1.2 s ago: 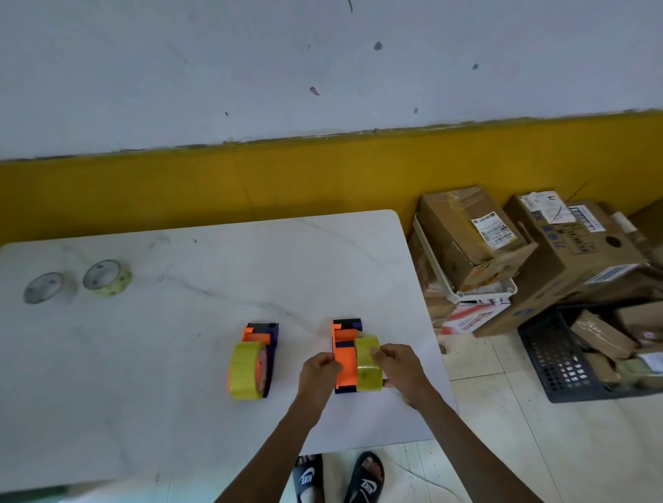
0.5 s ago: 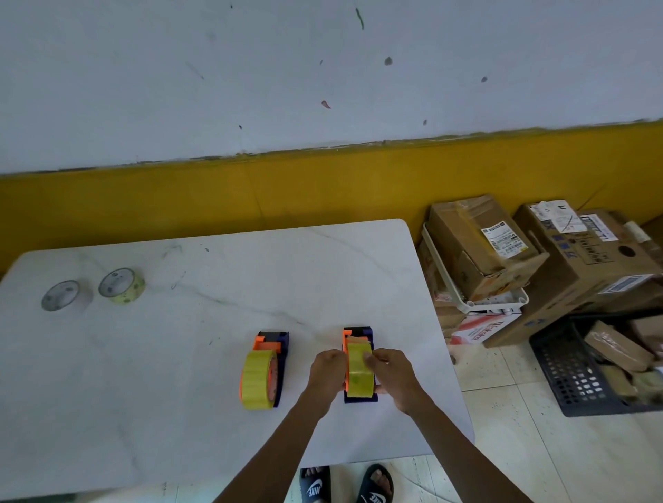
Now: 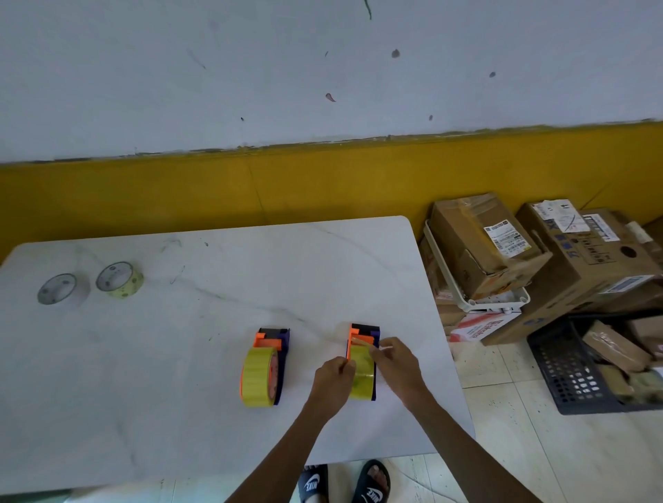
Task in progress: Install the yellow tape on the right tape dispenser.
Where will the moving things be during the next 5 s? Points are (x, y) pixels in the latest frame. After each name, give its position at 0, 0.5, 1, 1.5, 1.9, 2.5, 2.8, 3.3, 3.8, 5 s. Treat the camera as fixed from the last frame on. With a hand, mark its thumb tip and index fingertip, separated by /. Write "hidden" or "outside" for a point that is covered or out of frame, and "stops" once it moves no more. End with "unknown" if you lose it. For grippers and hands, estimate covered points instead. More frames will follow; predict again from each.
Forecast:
yellow tape roll: (362, 371) (363, 373) (361, 371) (359, 369) (356, 365) (345, 384) (341, 386) (335, 388) (325, 377) (344, 342)
orange and blue tape dispenser: (363, 358) (361, 361) (363, 359) (361, 358) (356, 355) (350, 369) (349, 372) (346, 371) (339, 356) (344, 336)
left hand: (350, 361)/(350, 378) (348, 361)/(348, 377) (381, 388)/(350, 369) (377, 383)/(345, 369) (374, 375)/(341, 361) (358, 397)/(329, 386) (344, 406)/(330, 389) (336, 411)/(327, 393) (342, 392)/(322, 388) (364, 331)/(336, 341)
right hand: (371, 348)/(375, 350) (370, 339)/(373, 348) (362, 342)/(377, 350) (361, 337)/(375, 339) (359, 337)/(370, 338) (390, 317)/(390, 315) (388, 317)/(389, 317) (389, 318)/(390, 322) (362, 351)/(357, 350) (368, 329)/(337, 356)

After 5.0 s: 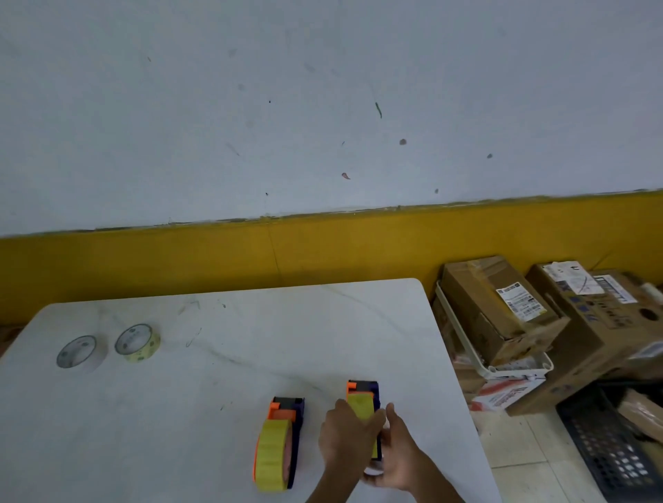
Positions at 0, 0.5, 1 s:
yellow tape roll: (364, 417) (364, 445) (365, 447)
orange and blue tape dispenser: (364, 410) (363, 434) (364, 436)
left hand: (385, 406)/(356, 415) (386, 444)/(358, 448) (388, 451)/(358, 450)
right hand: (388, 402)/(356, 431) (390, 433)/(392, 483) (398, 407)/(388, 437)

